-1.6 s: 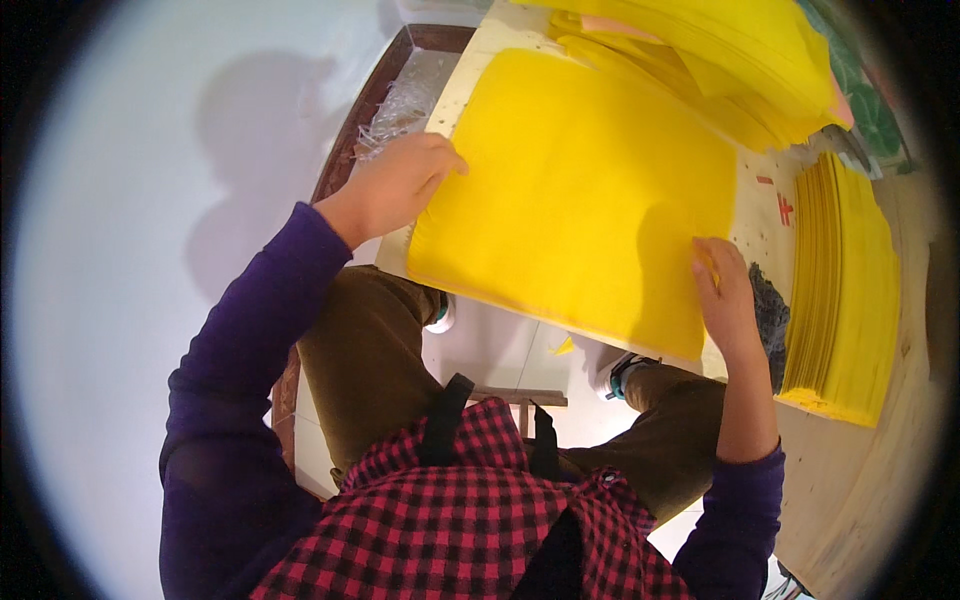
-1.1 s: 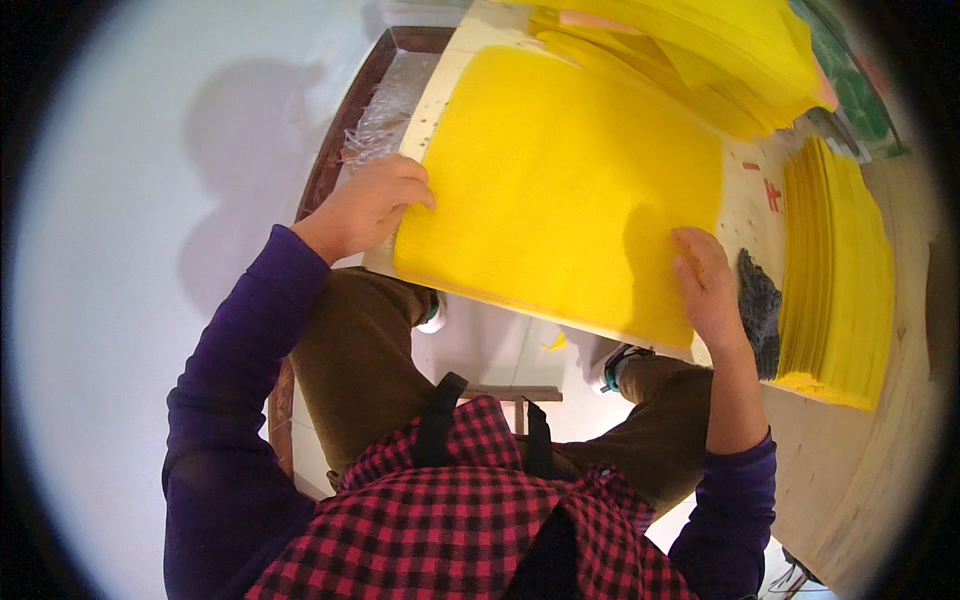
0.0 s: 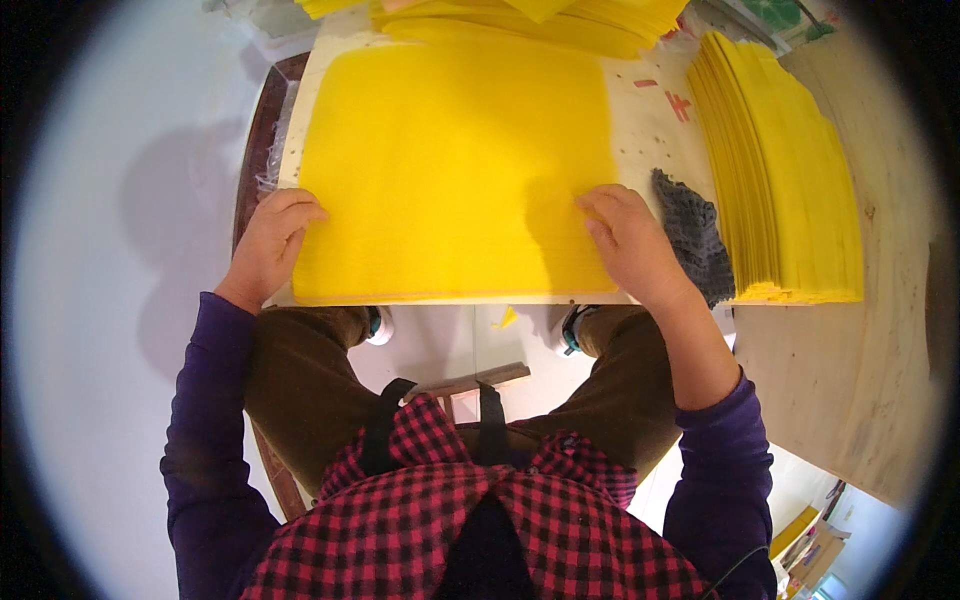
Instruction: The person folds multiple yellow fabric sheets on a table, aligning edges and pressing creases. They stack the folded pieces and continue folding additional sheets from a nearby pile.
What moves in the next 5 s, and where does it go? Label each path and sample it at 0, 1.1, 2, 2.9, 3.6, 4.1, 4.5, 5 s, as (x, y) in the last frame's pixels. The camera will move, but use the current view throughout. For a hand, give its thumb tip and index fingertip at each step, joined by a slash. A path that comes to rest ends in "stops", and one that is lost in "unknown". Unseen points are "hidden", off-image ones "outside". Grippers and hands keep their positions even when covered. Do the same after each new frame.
yellow fabric sheets: (458, 177) (445, 170) (449, 172) (459, 171) (456, 169) (457, 171) (457, 162) (470, 157)
left hand: (301, 230)/(317, 217) (305, 229)/(318, 214) (366, 301)/(381, 253) (359, 289)/(372, 269) (357, 261)/(359, 247) (354, 253)/(359, 236) (419, 279)/(433, 275) (431, 223)/(452, 242)
right hand: (596, 228)/(589, 210) (592, 211)/(585, 190) (610, 263)/(608, 234) (627, 269)/(625, 249) (576, 293)/(577, 258) (569, 237)/(565, 227) (563, 226)/(560, 217) (580, 228)/(581, 212)

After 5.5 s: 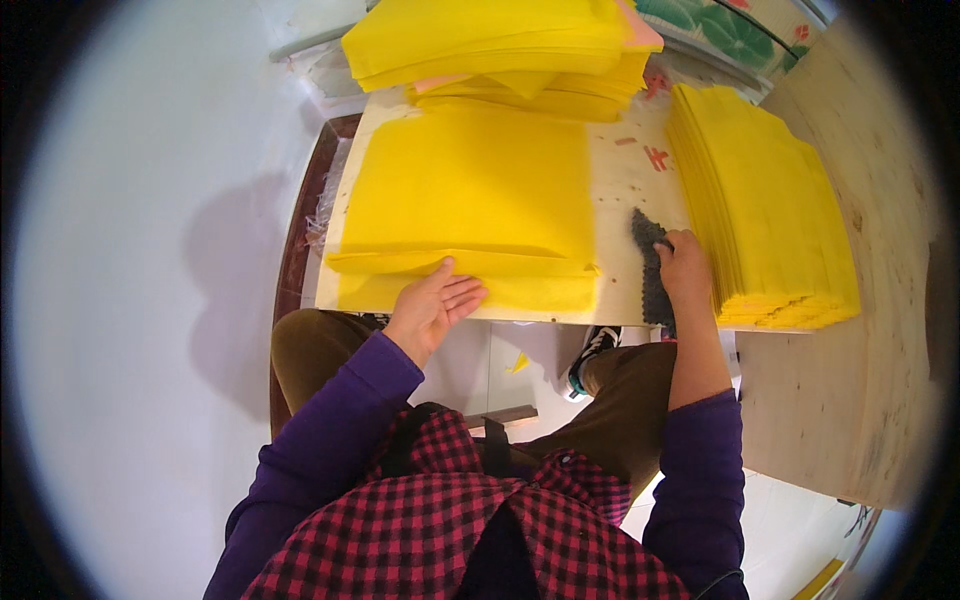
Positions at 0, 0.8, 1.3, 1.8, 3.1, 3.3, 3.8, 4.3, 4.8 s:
yellow fabric sheets: (470, 210) (467, 212) (468, 211) (464, 212) (459, 215) (460, 214) (460, 214) (458, 216) (452, 218)
left hand: (448, 257)/(466, 276) (453, 263)/(463, 275) (454, 267)/(463, 275) (461, 278)/(471, 283) (467, 252)/(480, 271) (468, 252)/(481, 268) (469, 258)/(480, 267) (469, 261)/(480, 267) (348, 283)/(343, 269)
right hand: (656, 243)/(667, 239) (513, 257)/(522, 254) (489, 260)/(495, 258) (490, 244)/(497, 243) (496, 244)/(504, 244) (495, 243)/(503, 245) (493, 255)/(501, 254) stops

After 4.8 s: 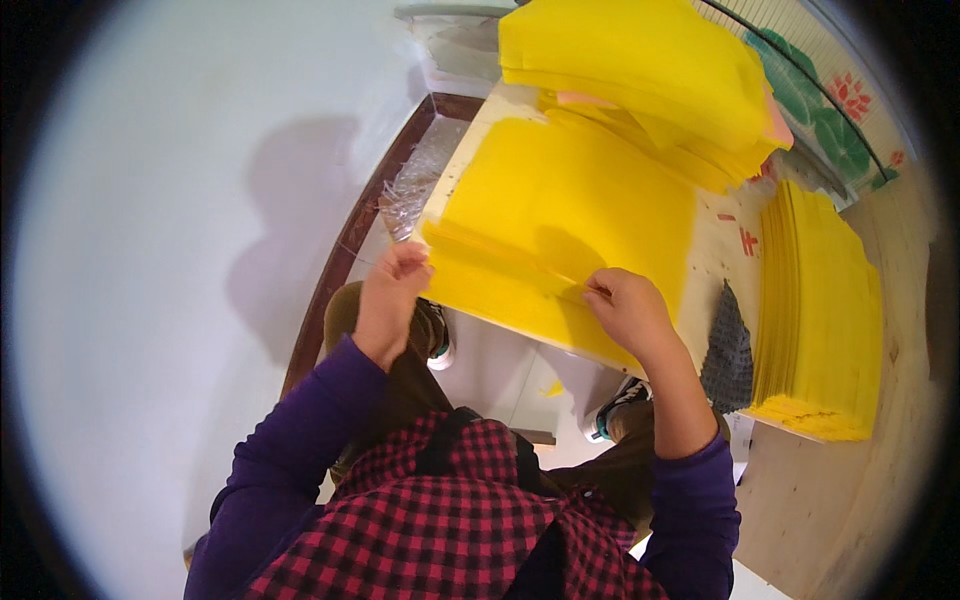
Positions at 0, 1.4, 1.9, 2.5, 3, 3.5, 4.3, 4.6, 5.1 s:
left hand: (435, 269)/(432, 252) (436, 252)/(444, 244) (442, 232)/(448, 227) (448, 225)/(454, 220) (450, 222)/(455, 217) (455, 213)/(455, 218) (447, 198)/(451, 208) (447, 188)/(454, 204) (456, 200)/(459, 209)
right hand: (588, 294)/(592, 291) (649, 341)/(649, 330) (667, 290)/(668, 289) (731, 329)/(740, 329) (737, 321)/(740, 321) (662, 300)/(666, 280) (660, 325)/(658, 316) (662, 338)/(653, 328) (666, 344)/(656, 322)

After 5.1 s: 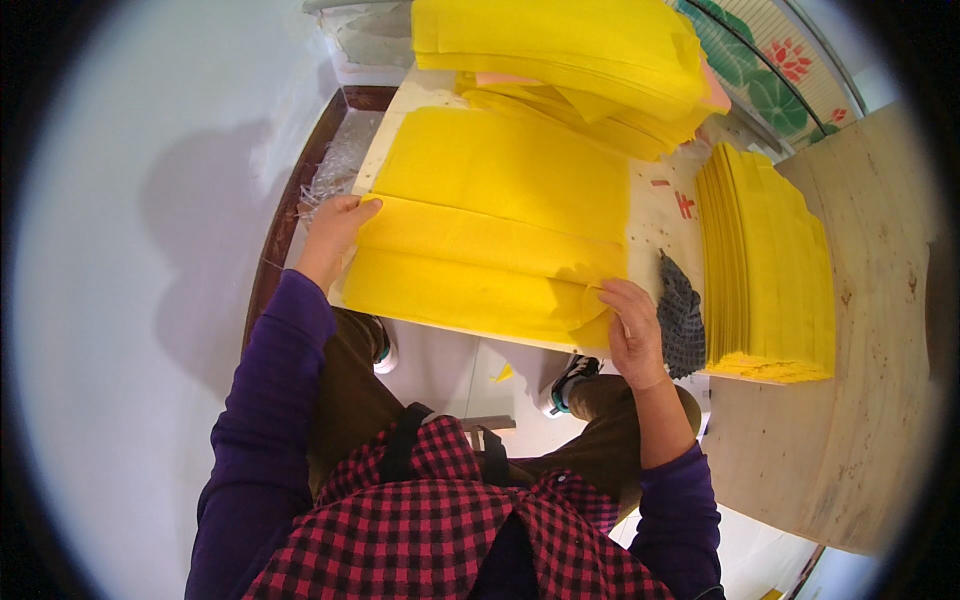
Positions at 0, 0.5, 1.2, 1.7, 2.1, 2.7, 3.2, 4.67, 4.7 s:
left hand: (376, 200)/(380, 209) (370, 206)/(377, 209) (362, 211)/(372, 208) (359, 219)/(369, 218) (350, 214)/(361, 212) (355, 220)/(367, 221) (343, 200)/(353, 194) (362, 238)/(359, 211) (360, 234)/(358, 206)
right hand: (613, 319)/(601, 299) (580, 346)/(594, 327) (602, 288)/(623, 228) (602, 312)/(606, 281) (615, 292)/(618, 283) (615, 286)/(614, 281) (609, 275)/(610, 269) (610, 266)/(620, 248) (610, 266)/(620, 248)

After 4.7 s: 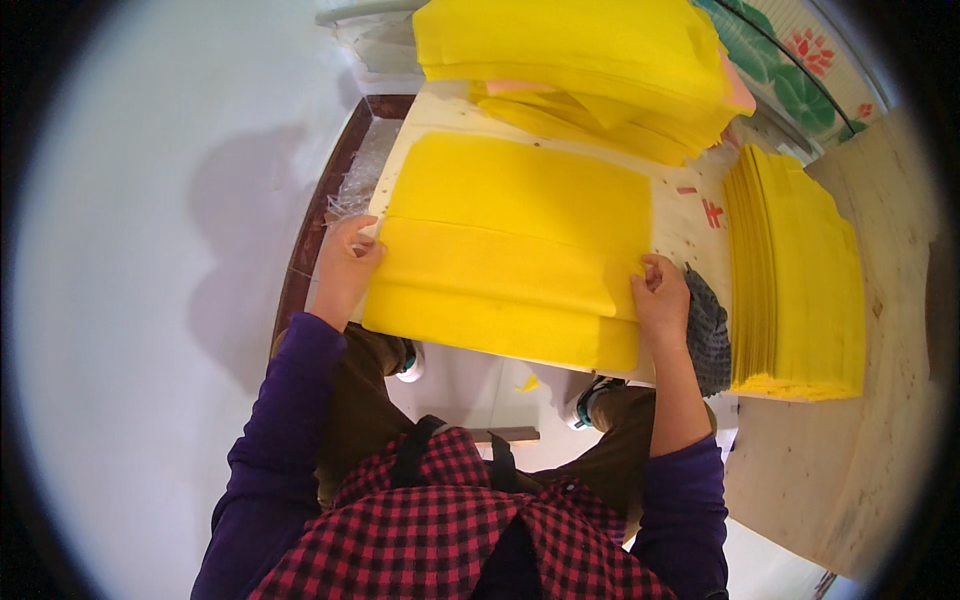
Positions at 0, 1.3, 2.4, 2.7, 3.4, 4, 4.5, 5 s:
left hand: (379, 248)/(376, 220) (489, 292)/(493, 246) (347, 220)/(362, 209) (343, 231)/(361, 220) (353, 233)/(368, 222) (440, 269)/(449, 210) (451, 272)/(456, 224) (449, 265)/(454, 237)
right hand: (635, 279)/(646, 260) (501, 266)/(542, 227) (702, 304)/(678, 281) (692, 303)/(671, 281) (693, 301)/(676, 280) (602, 285)/(608, 245) (597, 288)/(609, 261) (594, 292)/(600, 251)

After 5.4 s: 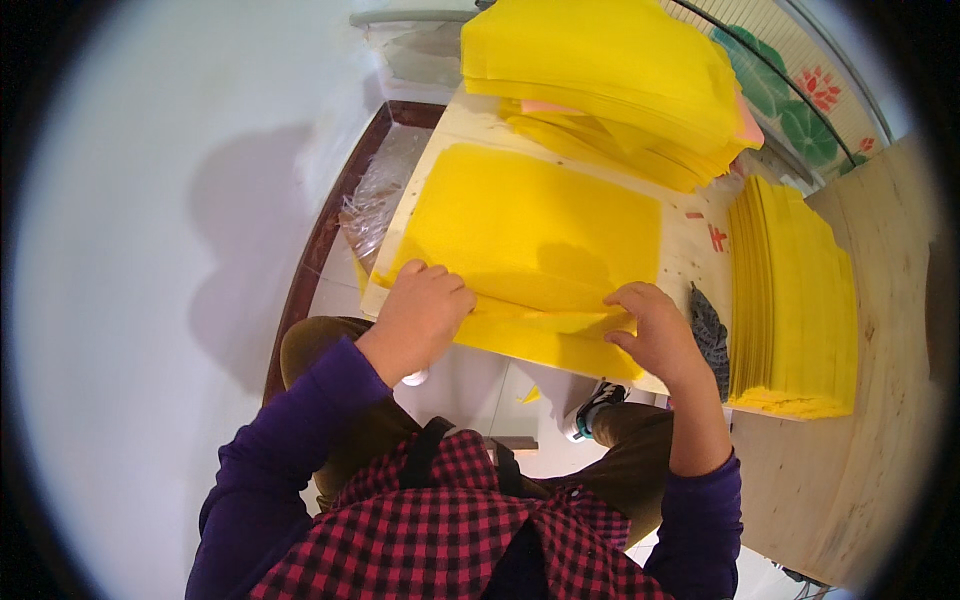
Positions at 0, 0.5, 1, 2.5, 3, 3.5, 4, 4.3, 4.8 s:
left hand: (457, 314)/(464, 305) (462, 347)/(469, 340) (469, 352)/(471, 344) (470, 352)/(474, 343) (475, 355)/(482, 338) (473, 354)/(488, 331) (476, 355)/(483, 338) (482, 356)/(497, 334) (499, 354)/(516, 322)
right hand: (611, 340)/(612, 300) (577, 349)/(586, 304) (558, 308)/(566, 287) (526, 308)/(535, 284) (529, 331)/(530, 310) (539, 351)/(537, 340) (530, 340)/(533, 331) (440, 315)/(449, 301) (422, 311)/(431, 303)

